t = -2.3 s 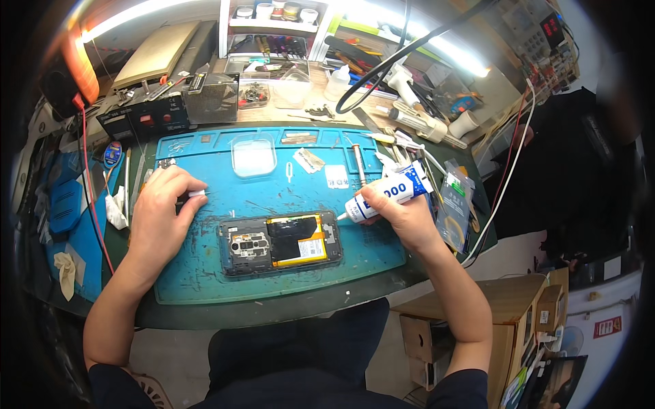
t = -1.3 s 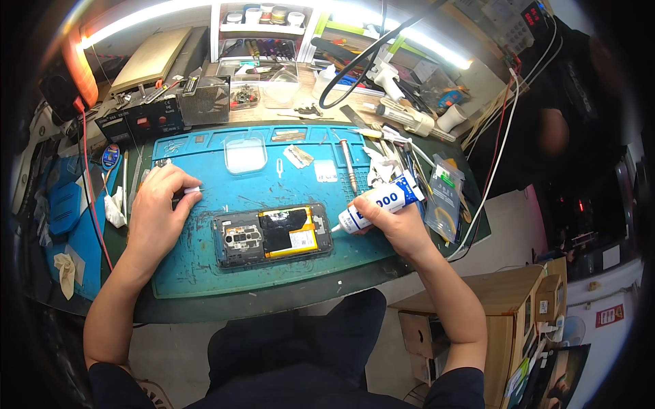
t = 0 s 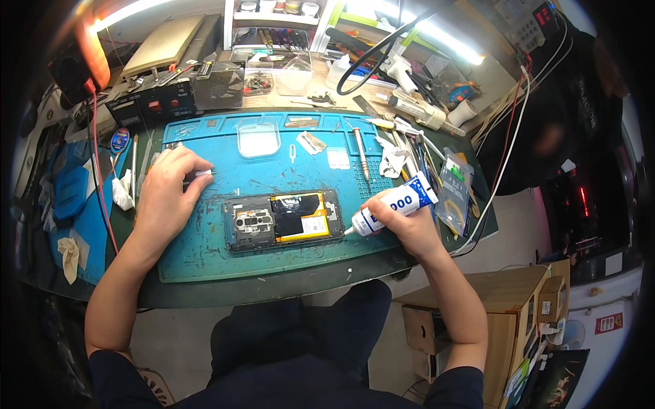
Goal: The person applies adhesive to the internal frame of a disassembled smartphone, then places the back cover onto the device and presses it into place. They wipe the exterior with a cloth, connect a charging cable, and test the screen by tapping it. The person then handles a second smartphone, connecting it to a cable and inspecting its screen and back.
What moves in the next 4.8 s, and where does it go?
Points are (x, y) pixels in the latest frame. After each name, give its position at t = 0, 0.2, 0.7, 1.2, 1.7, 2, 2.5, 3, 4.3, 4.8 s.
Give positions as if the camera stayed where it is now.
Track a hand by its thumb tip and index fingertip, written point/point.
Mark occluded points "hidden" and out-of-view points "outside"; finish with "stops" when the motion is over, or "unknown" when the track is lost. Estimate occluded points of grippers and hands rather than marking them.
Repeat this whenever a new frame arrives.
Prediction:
white and blue B-7000 glue tube: (394, 206) (397, 213) (281, 304) (274, 297) (277, 297) (279, 298) (287, 296) (291, 297) (310, 294) (310, 293)
right hand: (371, 207)/(367, 205) (383, 209)/(370, 206) (260, 296)/(265, 276) (255, 287)/(260, 267) (260, 286)/(263, 268) (262, 285)/(267, 268) (269, 284)/(275, 269) (274, 284)/(280, 269) (292, 281)/(300, 265) (292, 280)/(299, 264)

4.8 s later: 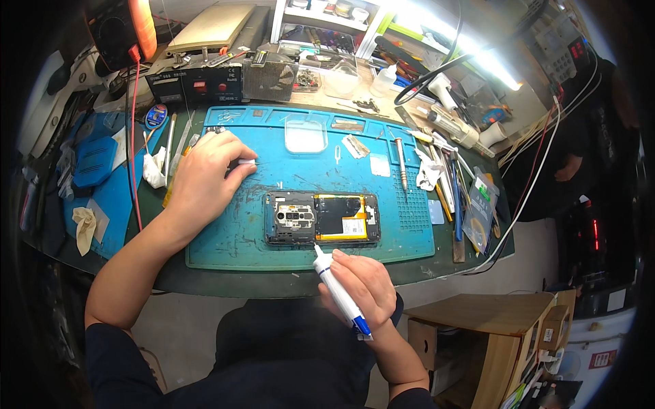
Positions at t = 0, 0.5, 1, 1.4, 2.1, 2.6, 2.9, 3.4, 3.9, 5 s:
white and blue B-7000 glue tube: (342, 293) (349, 293) (355, 292) (362, 292) (371, 292) (377, 292) (380, 291) (386, 290) (390, 289) (398, 288)

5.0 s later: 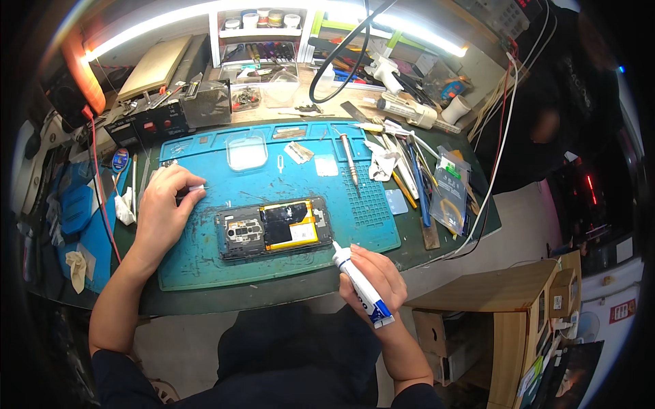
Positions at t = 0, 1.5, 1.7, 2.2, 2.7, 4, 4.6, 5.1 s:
white and blue B-7000 glue tube: (363, 286) (378, 315) (377, 317) (377, 319) (376, 318) (389, 352) (387, 338) (421, 228)
small white glue cap: (196, 188) (316, 290) (315, 285) (313, 285) (313, 287) (321, 320) (327, 320) (394, 263)
left hand: (197, 194)/(197, 184) (334, 313)/(345, 302) (338, 313)/(345, 301) (338, 310)/(343, 300) (338, 311)/(342, 300) (349, 340)/(340, 341) (336, 348)/(341, 331) (248, 321)/(261, 321)
right hand: (344, 270)/(355, 256) (386, 316)/(376, 296) (381, 320)/(373, 299) (381, 322)/(372, 302) (380, 320)/(371, 302) (361, 358)/(379, 340) (358, 349)/(370, 318) (399, 234)/(422, 204)

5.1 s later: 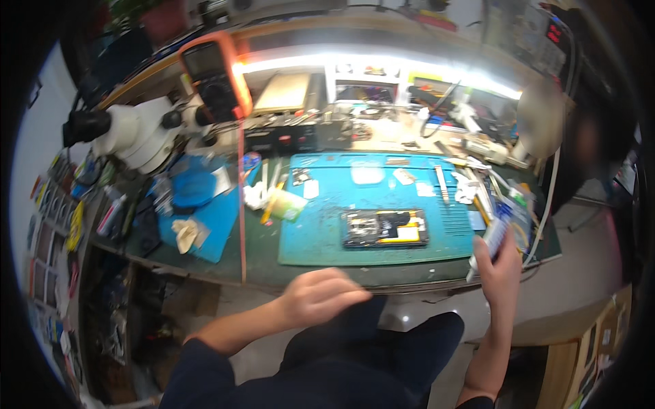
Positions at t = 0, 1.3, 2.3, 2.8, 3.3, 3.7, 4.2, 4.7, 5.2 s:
white and blue B-7000 glue tube: (493, 237) (472, 187) stops
small white glue cap: (471, 275) (482, 213) stops
teal phone back cover: hidden hidden hidden (588, 377) (600, 327) (454, 249) (414, 241) (435, 200) (382, 224)
left hand: (352, 296)/(365, 295) (260, 242)/(259, 228) (266, 222)/(263, 209) unknown
right hand: (477, 239)/(495, 221) (527, 241)/(531, 232) unknown

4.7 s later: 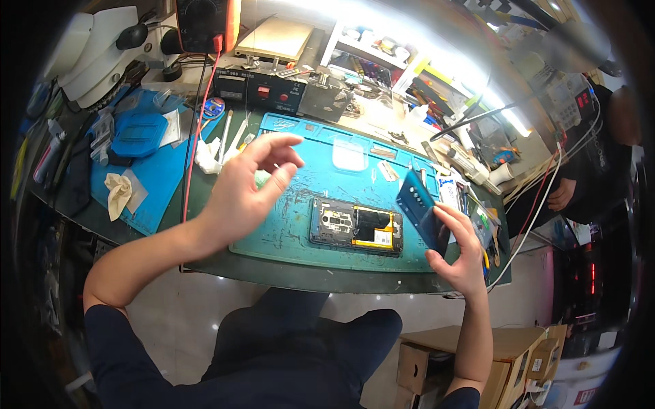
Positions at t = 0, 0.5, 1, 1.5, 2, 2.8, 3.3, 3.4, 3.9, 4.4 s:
black smartphone body: (356, 226) (356, 226) (356, 226) (356, 226) (356, 226) (356, 226) (356, 226) (356, 226) (348, 224) (393, 172)
teal phone back cover: (423, 212) (357, 223) (355, 222) (354, 220) (356, 223) (354, 226) (350, 227) (350, 227) (350, 227) hidden
left hand: (291, 170)/(298, 140) (313, 250)/(336, 180) (309, 248)/(333, 182) (310, 247)/(334, 183) (309, 250)/(334, 205) (303, 248)/(327, 206) (308, 248)/(331, 206) (308, 249)/(331, 210) (311, 231)/(329, 203) (354, 137)/(358, 133)
right hand: (431, 256)/(438, 212) (389, 258)/(378, 220) (387, 257)/(374, 221) unknown

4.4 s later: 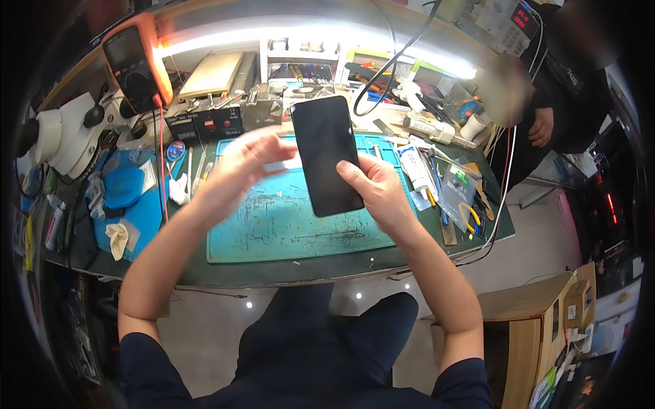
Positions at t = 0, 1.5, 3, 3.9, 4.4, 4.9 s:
black smartphone body: (327, 155) (297, 220) (289, 222) stops
crumpled white cloth: hidden hidden (362, 217) (329, 221) (361, 212) (399, 193)
left hand: (269, 137)/(288, 132) (286, 221)/(293, 190) (349, 209)/(355, 206) (279, 260)/(301, 245) (63, 244)/(52, 235) (349, 172)/(391, 153)
right hand: (343, 165)/(328, 161) (397, 152)/(399, 151) (411, 185)/(421, 167) (340, 227)/(336, 219) (360, 219)/(358, 211) (404, 201)/(407, 191)

